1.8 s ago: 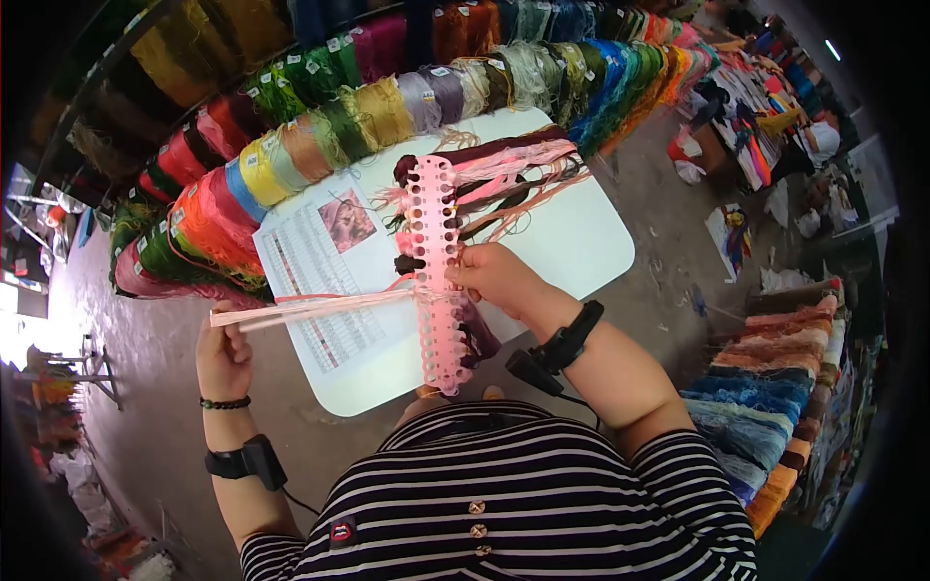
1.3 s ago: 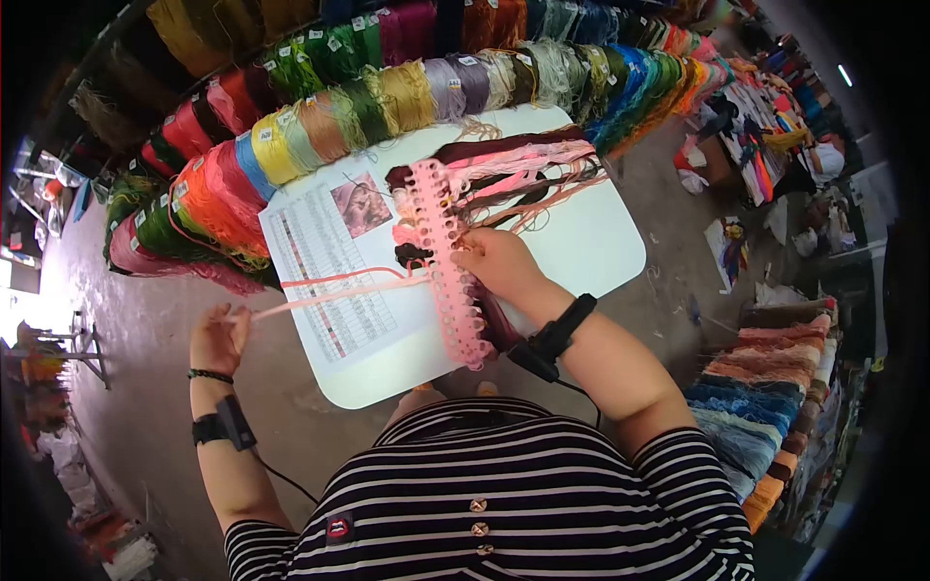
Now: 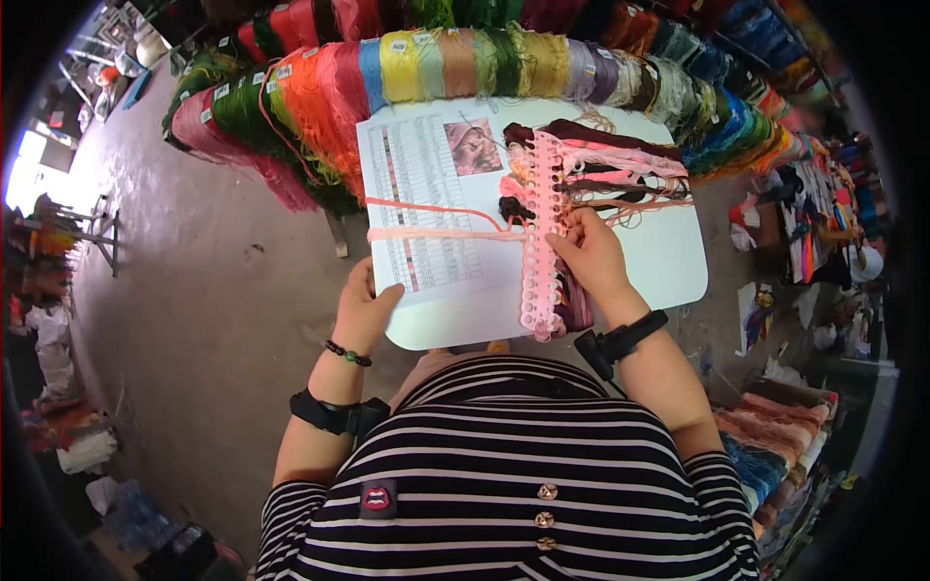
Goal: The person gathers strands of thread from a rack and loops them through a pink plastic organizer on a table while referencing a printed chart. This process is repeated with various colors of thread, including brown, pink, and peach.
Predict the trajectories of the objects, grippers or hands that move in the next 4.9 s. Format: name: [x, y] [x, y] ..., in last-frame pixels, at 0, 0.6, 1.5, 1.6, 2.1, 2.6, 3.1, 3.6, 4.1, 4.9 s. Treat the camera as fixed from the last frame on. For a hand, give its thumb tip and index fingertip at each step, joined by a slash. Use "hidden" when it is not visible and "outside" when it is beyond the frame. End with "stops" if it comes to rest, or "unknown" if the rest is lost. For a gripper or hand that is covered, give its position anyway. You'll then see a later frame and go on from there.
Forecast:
left hand: [398, 289]/[387, 260] [392, 281]/[376, 252] [683, 519]/[686, 508] [655, 561]/[659, 554] outside outside outside outside outside outside
right hand: [552, 241]/[570, 227] [606, 250]/[611, 246] [580, 571]/[580, 567] outside outside outside outside stops

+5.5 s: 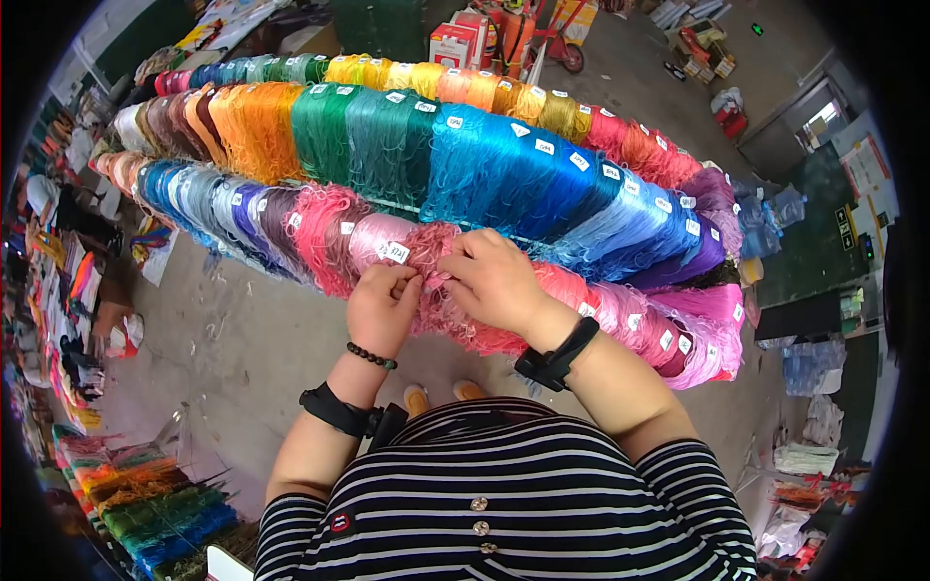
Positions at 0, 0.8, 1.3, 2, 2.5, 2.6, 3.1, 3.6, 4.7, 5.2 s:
dusty rose thread strands: hidden hidden hidden hidden hidden hidden hidden [315, 327] [411, 284] [407, 297]
left hand: [415, 281]/[411, 279] [408, 287]/[406, 278] [392, 291]/[396, 291] [399, 295]/[402, 293] [420, 280]/[420, 277] [421, 279]/[420, 278] [404, 285]/[405, 287] [254, 351]/[255, 353] [407, 279]/[403, 280] [397, 289]/[398, 290]

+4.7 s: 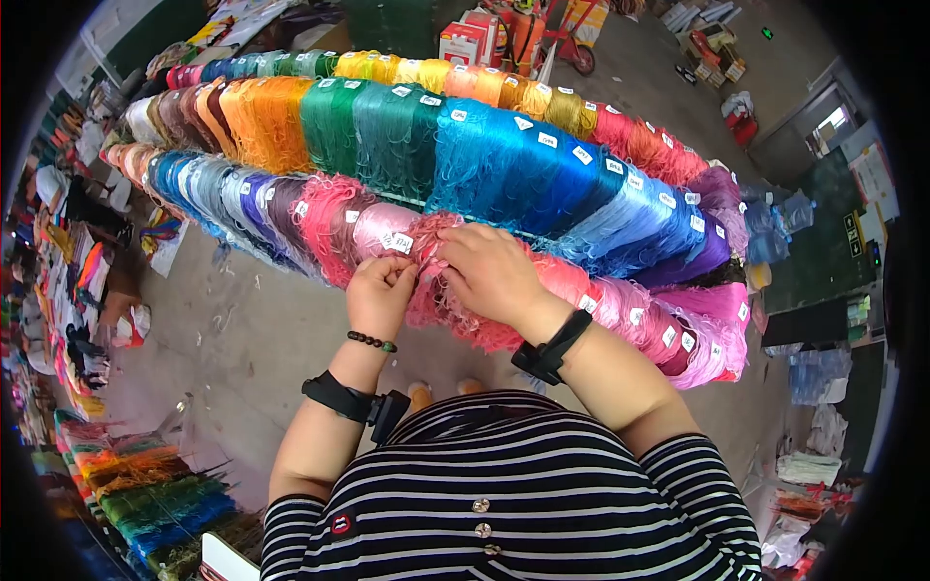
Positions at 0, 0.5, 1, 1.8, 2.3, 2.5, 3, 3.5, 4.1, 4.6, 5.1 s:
dusty rose thread strands: [413, 273] [408, 285] [384, 286] [433, 285] [413, 266] [408, 264] [421, 271] [408, 282] [416, 288] [418, 274] [418, 275]
left hand: [409, 268]/[405, 269] [399, 277]/[399, 278] [363, 267]/[367, 271] [436, 293]/[434, 290] [406, 254]/[404, 258] [400, 249]/[397, 257] [414, 269]/[417, 275] [393, 277]/[396, 279] [401, 290]/[408, 288] [414, 273]/[416, 269] [412, 274]/[416, 273]

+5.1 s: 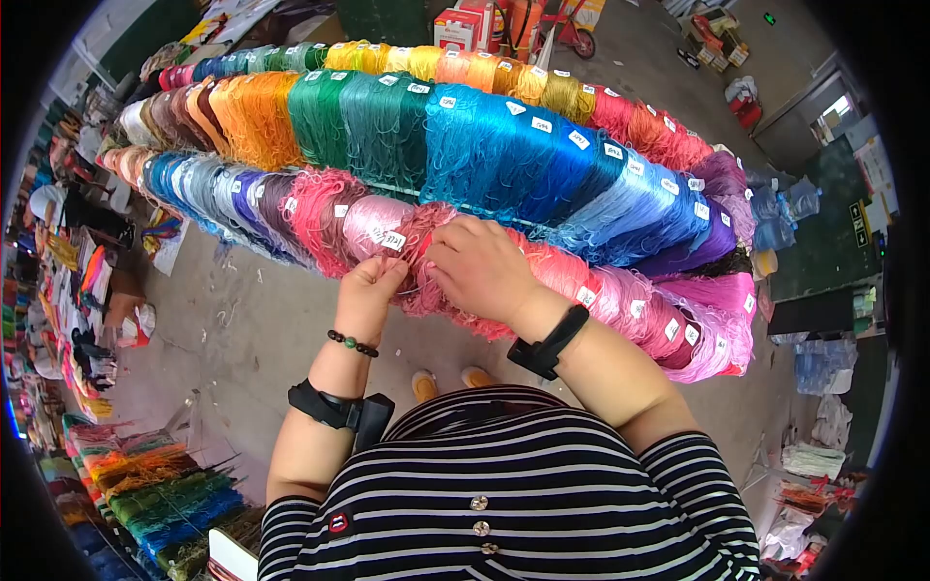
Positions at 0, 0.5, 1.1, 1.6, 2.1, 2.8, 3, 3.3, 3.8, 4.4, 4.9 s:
dusty rose thread strands: [408, 269] [409, 269] [401, 262] [380, 269] [385, 286] [399, 283] [401, 284] [399, 291] [398, 300] [353, 329] [269, 486]
left hand: [402, 268]/[407, 267] [403, 270]/[409, 270] [391, 265]/[391, 264] [349, 269]/[351, 261] [373, 287]/[376, 286] [385, 285]/[391, 287] [384, 285]/[389, 285] [390, 295]/[396, 295] [370, 282]/[377, 282] [322, 330]/[325, 337] outside
right hand: [440, 267]/[442, 261] [438, 271]/[439, 257] [438, 270]/[438, 257] [435, 271]/[433, 258] [407, 290]/[393, 276] [434, 286]/[418, 271] [420, 277]/[422, 264] [406, 286]/[401, 292] [415, 296]/[418, 299] [420, 270]/[395, 223] [426, 280]/[396, 223]

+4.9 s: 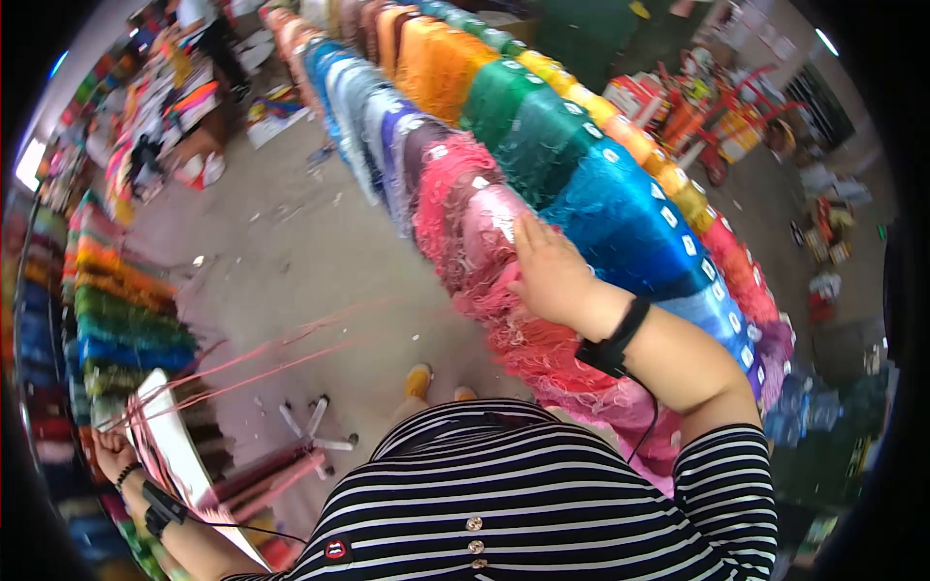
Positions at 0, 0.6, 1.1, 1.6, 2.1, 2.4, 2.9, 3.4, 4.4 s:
dusty rose thread strands: [240, 370] [261, 433] [286, 500] [181, 461] [167, 557] [210, 554] [256, 546] [214, 508] [222, 512]
left hand: [93, 426]/[99, 438] [183, 494]/[204, 442] [240, 546]/[228, 528] [291, 524]/[298, 518] [302, 539]/[301, 531] outside/[257, 576] [232, 579]/[236, 572] [201, 552]/[203, 544] [202, 532]/[197, 533]
right hand: [519, 281]/[525, 221] [242, 478]/[228, 457] [212, 562]/[224, 565] unknown

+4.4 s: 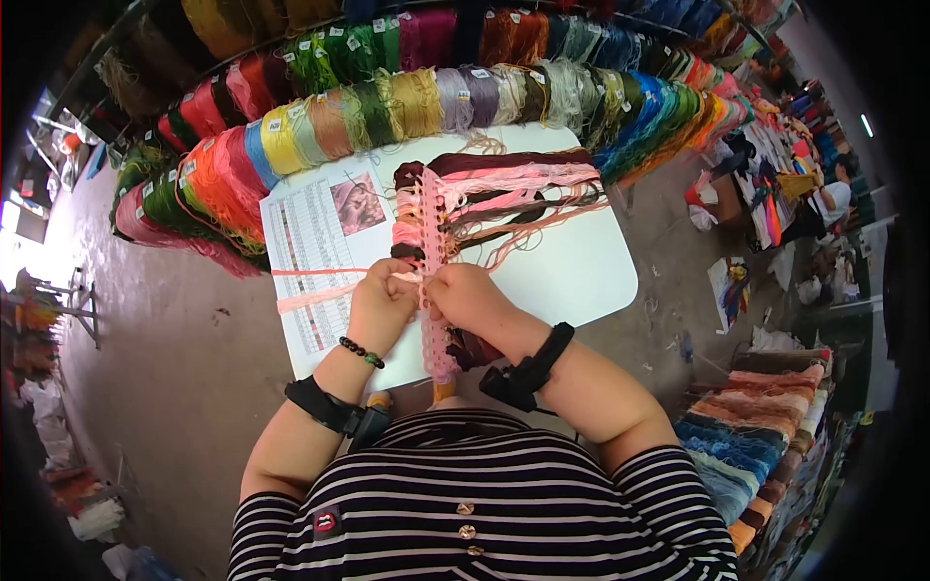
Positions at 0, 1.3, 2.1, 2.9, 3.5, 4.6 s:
pink plastic thread organizer: [433, 270] [435, 285] [485, 266] [444, 264] [439, 266] [438, 270]
dusty rose thread strands: [423, 288] [433, 306] [327, 312] [349, 279] stops
left hand: [415, 294]/[409, 271] [412, 307]/[416, 259] [173, 325]/[180, 324] [293, 348]/[299, 330] [294, 329]/[272, 301] [268, 327]/[252, 301]
right hand: [426, 282]/[431, 302] [446, 286]/[444, 297] [493, 272]/[493, 282] [453, 299]/[466, 255] [448, 297]/[458, 262] [463, 297]/[477, 265]

